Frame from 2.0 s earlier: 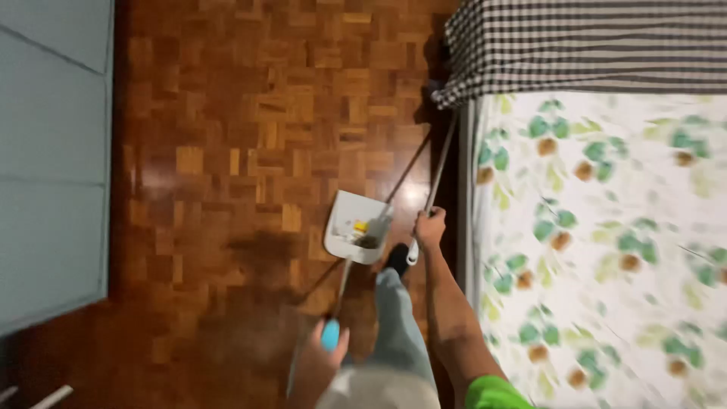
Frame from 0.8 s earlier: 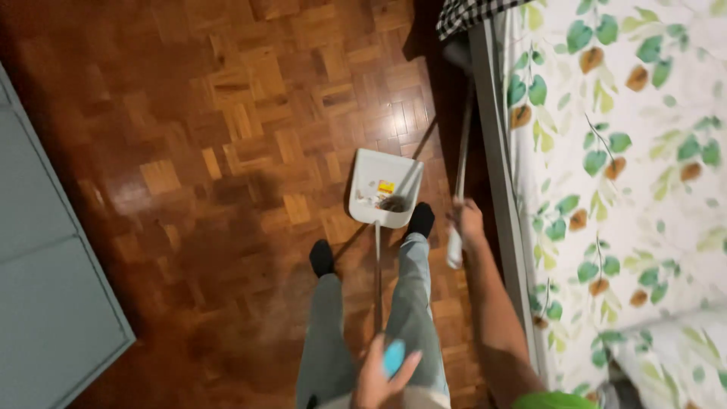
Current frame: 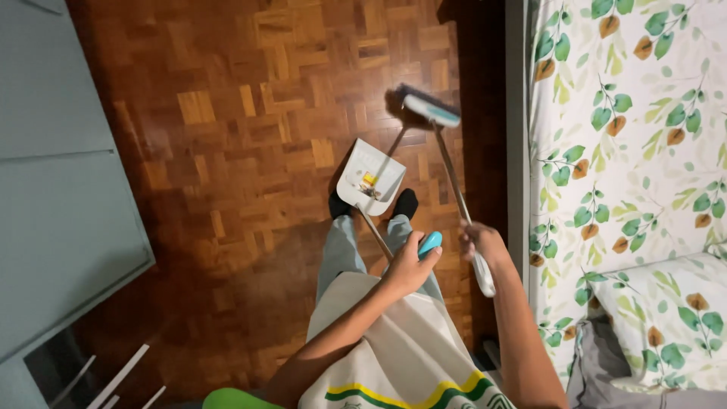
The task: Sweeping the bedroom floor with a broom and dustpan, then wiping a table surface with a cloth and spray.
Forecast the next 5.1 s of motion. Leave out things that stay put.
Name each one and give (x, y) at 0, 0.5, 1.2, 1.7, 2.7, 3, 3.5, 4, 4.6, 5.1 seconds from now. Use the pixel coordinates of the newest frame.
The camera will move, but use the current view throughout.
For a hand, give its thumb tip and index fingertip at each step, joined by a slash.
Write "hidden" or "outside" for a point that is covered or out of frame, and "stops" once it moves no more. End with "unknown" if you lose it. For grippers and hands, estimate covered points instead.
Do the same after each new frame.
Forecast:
white and blue broom with metal handle: (453, 182) (467, 196) (415, 257) (406, 200) (377, 167) (359, 96) outside outside outside outside
white long-handled dustpan with blue grip: (369, 184) (397, 203) (361, 213) (334, 202) (304, 127) outside outside outside outside outside
left hand: (442, 250)/(430, 241) (442, 266)/(434, 251) (376, 254)/(358, 261) (382, 228)/(371, 237) (329, 180)/(317, 181) (327, 93)/(316, 100) outside outside outside outside
right hand: (465, 223)/(460, 229) (477, 256)/(469, 257) (446, 327)/(444, 341) (415, 256)/(419, 266) (392, 236)/(400, 232) (400, 169)/(404, 164) (433, 72)/(448, 86) outside outside outside

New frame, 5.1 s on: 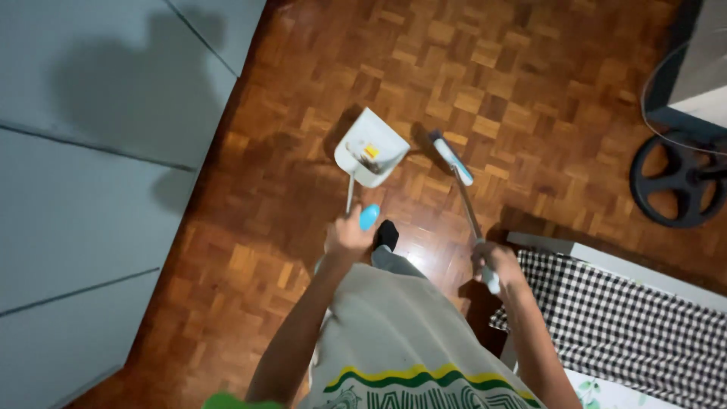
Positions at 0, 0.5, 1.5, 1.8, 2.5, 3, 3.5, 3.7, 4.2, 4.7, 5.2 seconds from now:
white and blue broom with metal handle: (467, 204) (452, 182) outside (388, 37) outside outside outside outside outside outside outside
white long-handled dustpan with blue grip: (370, 153) (356, 121) (352, 22) outside outside outside outside outside outside outside outside
left hand: (372, 223)/(361, 207) (361, 156)/(346, 149) (372, 29)/(356, 44) outside/(370, 12) outside outside outside outside outside outside outside
right hand: (478, 251)/(474, 254) (450, 221)/(451, 228) (416, 34)/(421, 42) (416, 84)/(418, 85) (512, 19)/(507, 31) outside outside outside outside outside outside

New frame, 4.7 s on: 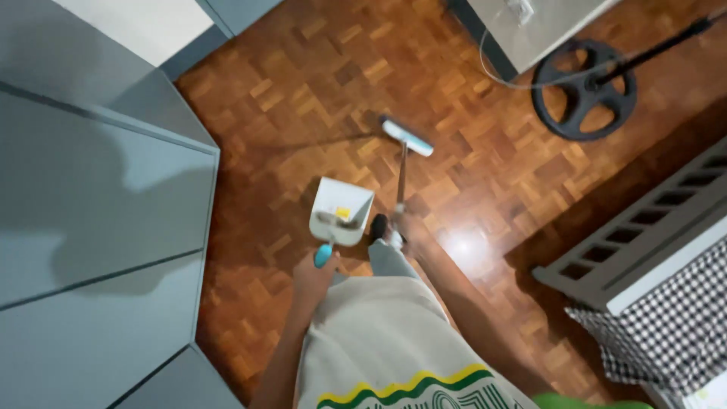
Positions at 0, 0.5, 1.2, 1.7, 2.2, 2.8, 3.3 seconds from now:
white and blue broom with metal handle: (402, 180) (440, 209) (417, 104) outside (412, 10) (369, 50) (322, 44)
white long-handled dustpan with blue grip: (340, 215) (400, 164) (377, 72) outside outside outside outside
left hand: (340, 260)/(325, 256) (393, 197)/(377, 195) (362, 104)/(353, 112) (359, 21)/(350, 28) outside outside (316, 4)/(303, 8)
right hand: (389, 216)/(392, 221) (441, 248)/(443, 243) (421, 135)/(424, 142) (411, 26)/(429, 28) (413, 62)/(413, 69) (371, 90)/(368, 107) (319, 74)/(314, 91)

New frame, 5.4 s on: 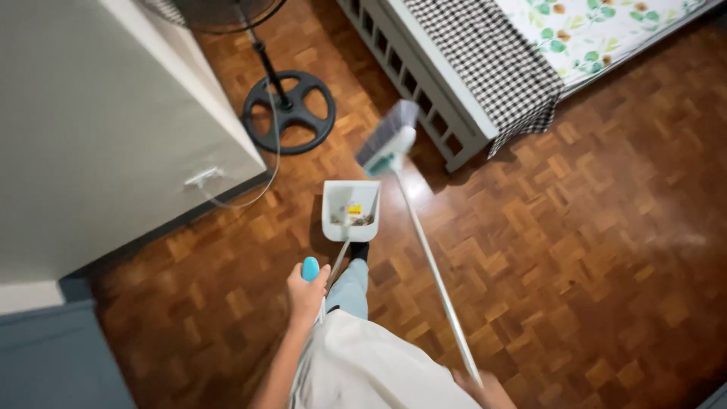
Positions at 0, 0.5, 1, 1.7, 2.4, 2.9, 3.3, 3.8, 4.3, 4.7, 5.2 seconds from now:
white and blue broom with metal handle: (425, 244) (403, 155) (428, 59) outside outside outside outside outside outside outside outside
white long-handled dustpan with blue grip: (350, 214) (340, 128) (360, 40) outside outside outside outside outside outside outside outside
left hand: (325, 270)/(320, 275) (346, 162)/(338, 171) (367, 64)/(362, 76) outside outside outside outside outside outside outside outside
right hand: (451, 352)/(457, 370) (433, 222)/(435, 232) (458, 93)/(469, 104) (445, 8)/(447, 16) outside outside outside outside outside outside outside

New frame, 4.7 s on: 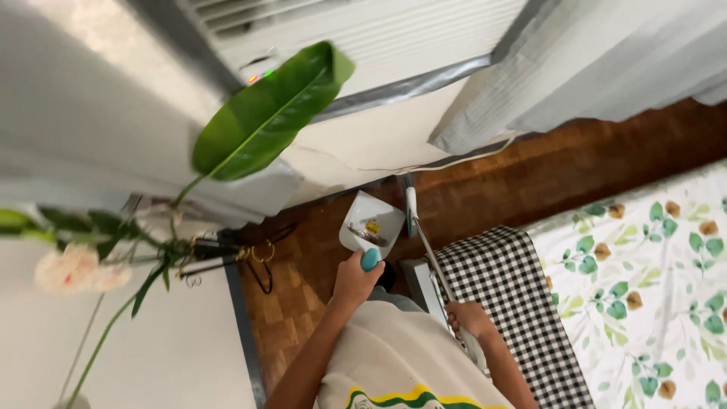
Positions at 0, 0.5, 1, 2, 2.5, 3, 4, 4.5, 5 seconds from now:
white and blue broom with metal handle: (437, 267) (453, 256) (450, 233) (533, 216) (577, 189) (552, 199) (467, 234) (377, 290) (315, 363)
white long-handled dustpan with blue grip: (371, 227) (419, 184) (447, 143) (547, 148) (567, 155) (577, 153) (513, 198) (471, 222) (409, 281)
left hand: (380, 265)/(369, 265) (414, 219)/(396, 219) (431, 180)/(420, 174) (526, 164)/(511, 160) (551, 174)/(532, 172) (567, 167)/(551, 166) (507, 183)/(500, 174) (492, 207)/(490, 195) (424, 257)/(431, 249)
right hand: (449, 307)/(450, 319) (448, 299)/(445, 312) (423, 270)/(417, 279) (507, 237)/(497, 245) (541, 206)/(535, 217) (511, 246)/(512, 251) (418, 273)/(402, 270) (318, 315)/(308, 310) (271, 364)/(257, 358)

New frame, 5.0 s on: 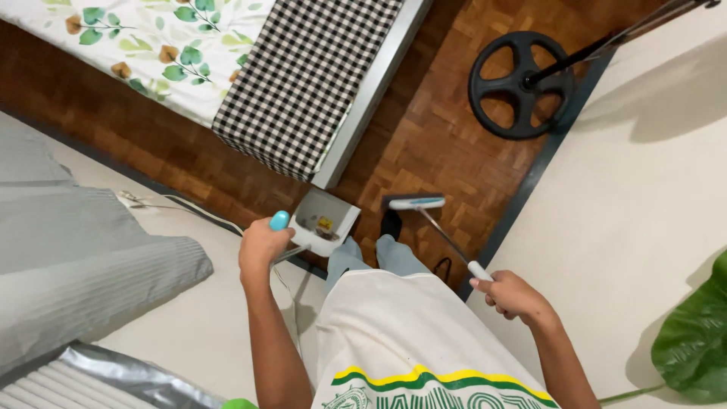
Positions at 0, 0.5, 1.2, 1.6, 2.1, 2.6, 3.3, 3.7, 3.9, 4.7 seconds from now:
white and blue broom with metal handle: (449, 240) (482, 218) (449, 202) (470, 175) (448, 133) (437, 146) (471, 101) outside outside outside
white long-handled dustpan with blue grip: (323, 224) (363, 227) (385, 222) (423, 183) (429, 102) (412, 79) outside outside outside outside
left hand: (291, 234)/(282, 229) (345, 239)/(335, 229) (391, 269)/(371, 263) (430, 221)/(405, 215) (440, 134)/(427, 142) (448, 106)/(434, 100) (464, 40)/(460, 43) outside outside outside
right hand: (476, 280)/(482, 290) (508, 259)/(504, 272) (457, 240)/(456, 247) (470, 228)/(468, 235) (438, 185)/(441, 193) (439, 189)/(436, 201) (493, 151)/(482, 163) (547, 53)/(540, 65) (562, 9)/(556, 19) outside

